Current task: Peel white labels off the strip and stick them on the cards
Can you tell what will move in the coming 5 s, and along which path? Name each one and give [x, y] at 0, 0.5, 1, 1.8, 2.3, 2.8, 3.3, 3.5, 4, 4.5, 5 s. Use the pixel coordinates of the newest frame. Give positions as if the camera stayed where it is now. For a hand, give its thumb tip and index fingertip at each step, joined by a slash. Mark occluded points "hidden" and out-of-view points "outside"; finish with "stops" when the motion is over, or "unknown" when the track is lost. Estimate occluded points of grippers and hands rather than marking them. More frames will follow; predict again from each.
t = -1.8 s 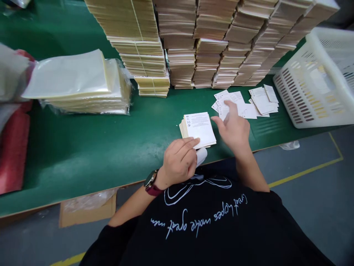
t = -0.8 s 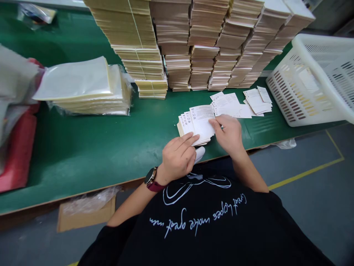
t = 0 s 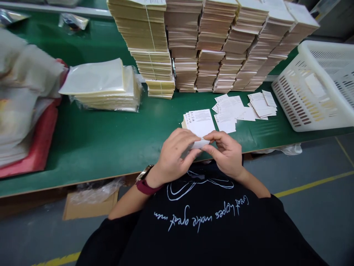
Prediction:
white label strip: [200, 144] [203, 151] [190, 143] [188, 158] [192, 150] [200, 149] [201, 147] [201, 147] [201, 146] [202, 146] [201, 149]
white printed card: [201, 123] [201, 123] [201, 123] [201, 123] [201, 123] [201, 123] [201, 123] [201, 123] [201, 123] [201, 123] [228, 107]
white label: hidden [227, 131] [208, 102] [201, 104] [215, 105] [224, 106] [213, 99] [208, 99] [204, 104] [214, 92] [241, 113]
white label: hidden hidden hidden hidden [201, 143] [216, 127] [212, 125] [211, 126] [208, 128] [208, 129] hidden
left hand: [201, 150]/[201, 141] [206, 156]/[192, 162] [198, 150]/[193, 136] [187, 147]/[180, 157] [206, 162]/[191, 160] [195, 153]/[195, 153] [196, 151]/[199, 151] [196, 151]/[200, 150] [196, 150]/[200, 150] [197, 149]/[200, 152] [195, 152]/[197, 153]
right hand: [203, 146]/[203, 140] [225, 131]/[229, 121] [199, 140]/[208, 114] [198, 139]/[205, 116] [210, 140]/[225, 127] [222, 120]/[232, 109] [215, 119]/[220, 103] [215, 119]/[216, 103] [213, 121]/[211, 106] [212, 120]/[213, 102] [234, 112]/[235, 109]

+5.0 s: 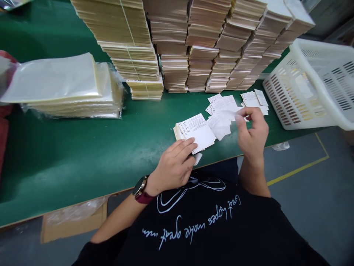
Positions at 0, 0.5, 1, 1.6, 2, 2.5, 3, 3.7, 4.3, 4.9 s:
white label strip: [197, 158] [197, 157] [196, 157] [187, 157] [189, 159] [192, 165] [192, 157] [200, 160] stops
white printed card: [198, 132] [198, 132] [199, 131] [222, 124] [223, 134] [223, 134] hidden hidden hidden hidden
white label: [239, 118] [202, 136] [204, 137] hidden hidden hidden hidden hidden hidden hidden
white label: hidden hidden hidden hidden hidden [198, 153] [208, 113] [203, 110] [200, 109] [197, 109]
left hand: [191, 163]/[193, 164] [190, 162]/[193, 163] [191, 162]/[194, 163] [190, 162]/[193, 156] [199, 168]/[191, 159] [207, 177]/[187, 176] [200, 169]/[187, 171] [208, 170]/[187, 175] [197, 164]/[197, 165] [195, 163]/[196, 164]
right hand: [232, 118]/[232, 114] [205, 129]/[206, 132] [203, 126]/[208, 115] [226, 125]/[232, 110] [199, 162]/[198, 158] [209, 155]/[207, 157] [197, 159]/[212, 128] unknown

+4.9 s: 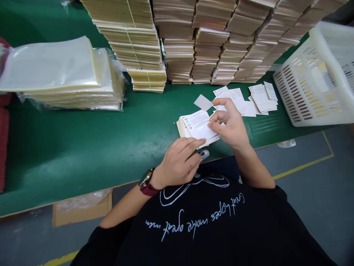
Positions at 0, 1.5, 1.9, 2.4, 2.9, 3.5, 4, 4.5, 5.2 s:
white label strip: [205, 154] [202, 155] [201, 155] [202, 157] [198, 157] [208, 150] [209, 205] [274, 190] [216, 168]
white printed card: hidden [200, 127] [200, 127] [206, 125] [236, 109] [234, 102] stops
white label: [203, 103] [208, 133] [203, 135] [210, 134] hidden hidden hidden hidden hidden
left hand: [199, 160]/[200, 161] [198, 159]/[198, 162] [197, 159]/[198, 162] [198, 160]/[196, 164] [193, 157]/[197, 158] [183, 177]/[168, 161] unknown
right hand: [209, 124]/[212, 105] [212, 125]/[212, 128] [207, 125]/[209, 123] [208, 125]/[217, 128] [238, 126]/[246, 110] [241, 137]/[241, 139] [240, 194]/[239, 201] [337, 195]/[352, 195] [225, 158]/[223, 158]

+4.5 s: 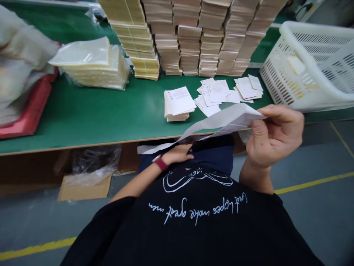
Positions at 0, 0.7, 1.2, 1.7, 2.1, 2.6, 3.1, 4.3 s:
white label strip: [213, 123] [177, 117] [173, 111] [174, 113] [171, 112] [170, 117] [168, 113] [176, 120]
white label: hidden hidden hidden [193, 102] [200, 65] [191, 67] [182, 80] [177, 70]
left hand: [193, 156]/[193, 149] [183, 111]/[178, 101] [176, 112]/[177, 114] [174, 107]/[174, 114] [170, 107]/[169, 114] [174, 108]/[164, 123] [170, 107]/[168, 118] [169, 120]/[173, 119]
right hand: [257, 116]/[262, 108] [184, 109]/[181, 108] [188, 94]/[192, 89] [201, 93]/[202, 97] [185, 107]/[202, 72] [184, 109]/[195, 73] [179, 110]/[190, 82] [178, 89]/[182, 72]

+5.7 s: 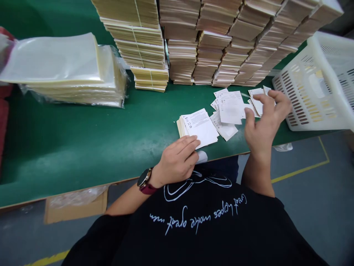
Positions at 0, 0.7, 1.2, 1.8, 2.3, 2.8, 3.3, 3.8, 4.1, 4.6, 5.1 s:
white label strip: [201, 157] [202, 156] [202, 156] [201, 160] [224, 173] [238, 160] [239, 159] [235, 161] [235, 160] [234, 162] [235, 149]
white printed card: [201, 127] [201, 127] [206, 126] [232, 112] [256, 120] [259, 121] stops
white printed card: hidden hidden hidden [223, 130] [223, 130] [223, 130] [223, 130] [235, 139] [237, 139] [237, 139] [234, 127]
white label: [246, 95] [203, 134] [207, 133] hidden hidden hidden hidden hidden hidden hidden hidden
left hand: [194, 157]/[197, 158] [193, 157]/[198, 158] [193, 157]/[196, 158] [193, 159]/[197, 160] [218, 174]/[222, 176] [233, 153]/[227, 164] [232, 154]/[233, 156] [233, 163]/[233, 163] [232, 162]/[233, 161] [229, 165]/[232, 165] [229, 144]/[229, 146]
right hand: [247, 109]/[251, 96] [205, 125]/[203, 129] [208, 122]/[215, 126] [237, 115]/[239, 104] [239, 123]/[240, 108] [247, 161]/[249, 145] [247, 157]/[244, 158] [248, 142]/[246, 144] [242, 138]/[240, 141] [241, 139]/[252, 124] [265, 130]/[261, 119]

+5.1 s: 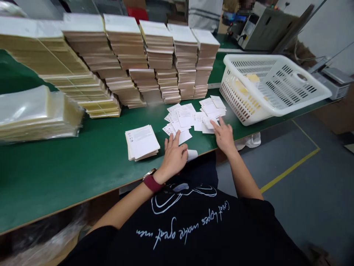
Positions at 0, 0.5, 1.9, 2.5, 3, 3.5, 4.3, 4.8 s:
white label strip: [191, 154] [189, 151] [186, 158] [187, 151] [190, 148] [188, 145] [192, 147] [196, 151]
bunch of white printed cards: [181, 118] [182, 118] [157, 120] [179, 125] [186, 124] [189, 123] [194, 127] [197, 131]
left hand: [184, 151]/[186, 154] [183, 141]/[184, 144] [179, 156]/[183, 154] [179, 142]/[183, 144] [183, 133]/[185, 134] [181, 127]/[182, 129] [187, 135]/[187, 138] [194, 142]/[195, 144]
right hand: [215, 132]/[210, 123] [194, 123]/[195, 110] [165, 121]/[167, 116] [190, 125]/[191, 119] [194, 127]/[189, 107] [199, 124]/[188, 111] [200, 132]/[197, 109] [200, 137]/[197, 111]

